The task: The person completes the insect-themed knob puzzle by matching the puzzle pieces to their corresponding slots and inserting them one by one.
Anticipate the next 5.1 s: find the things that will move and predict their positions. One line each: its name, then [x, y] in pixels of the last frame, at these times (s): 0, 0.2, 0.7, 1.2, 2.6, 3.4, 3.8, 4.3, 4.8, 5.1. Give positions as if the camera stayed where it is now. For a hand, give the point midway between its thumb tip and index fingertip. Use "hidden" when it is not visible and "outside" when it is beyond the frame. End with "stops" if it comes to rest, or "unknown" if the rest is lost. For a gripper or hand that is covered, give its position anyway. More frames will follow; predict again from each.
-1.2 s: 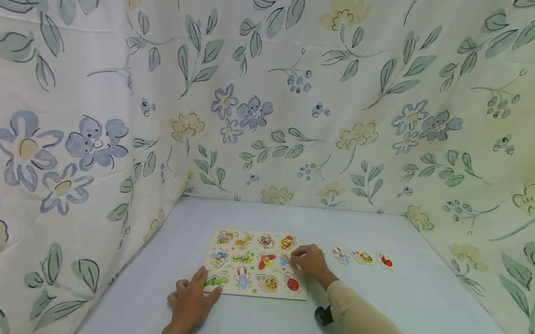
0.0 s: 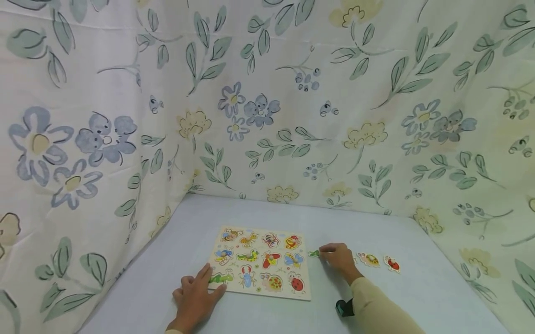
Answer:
green grasshopper puzzle piece: [316, 253] [316, 254] [315, 254] [313, 247] [231, 254] [218, 276] stops
right hand: [321, 254] [321, 254] [320, 256] [318, 248] [234, 251] [221, 274] [220, 278] stops

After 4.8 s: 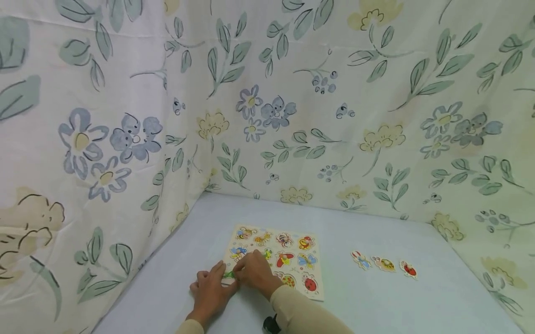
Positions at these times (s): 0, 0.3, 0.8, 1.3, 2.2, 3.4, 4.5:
blue stag beetle puzzle piece: [362, 261] [362, 261] [362, 261] [362, 261] [362, 261] [359, 259] [319, 242]
right hand: [232, 274] [234, 275] [267, 254] [321, 241] [363, 253] [363, 260] [319, 242]

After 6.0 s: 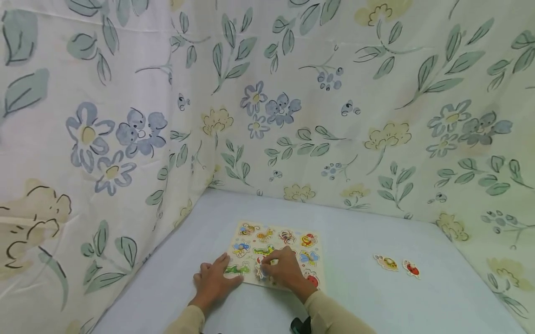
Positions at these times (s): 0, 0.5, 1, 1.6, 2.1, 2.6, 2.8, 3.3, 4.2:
right hand: [261, 267] [263, 272] [261, 271] [260, 272] [280, 247] [326, 228] [347, 224] [390, 226] [392, 254]

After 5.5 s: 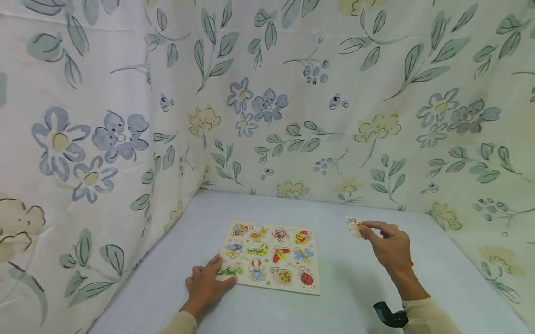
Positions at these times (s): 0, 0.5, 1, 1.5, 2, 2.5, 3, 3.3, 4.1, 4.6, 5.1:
yellow snail puzzle piece: [357, 227] [320, 239] [306, 259] [289, 265] [279, 273] [278, 276] stops
right hand: [364, 227] [325, 240] [306, 258] [288, 264] [279, 272] [279, 276] [279, 269] [286, 256] [345, 229] [394, 222] [412, 240]

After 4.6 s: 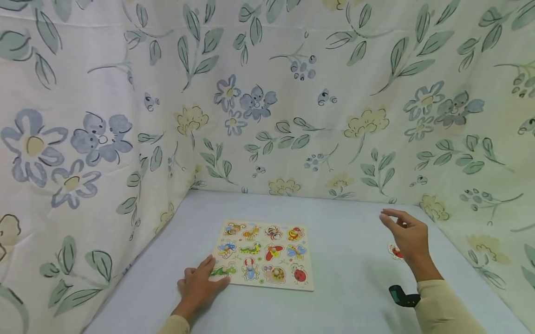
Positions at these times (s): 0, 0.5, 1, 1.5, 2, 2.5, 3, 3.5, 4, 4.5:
red ladybug puzzle piece: [396, 252] [396, 252] [396, 252] [395, 252] [393, 246] [370, 223] [327, 233] [298, 253] [297, 270] [298, 275]
right hand: [383, 216] [402, 233] [401, 243] [399, 250] [400, 244] [374, 220] [330, 229] [299, 250] [295, 267] [297, 276]

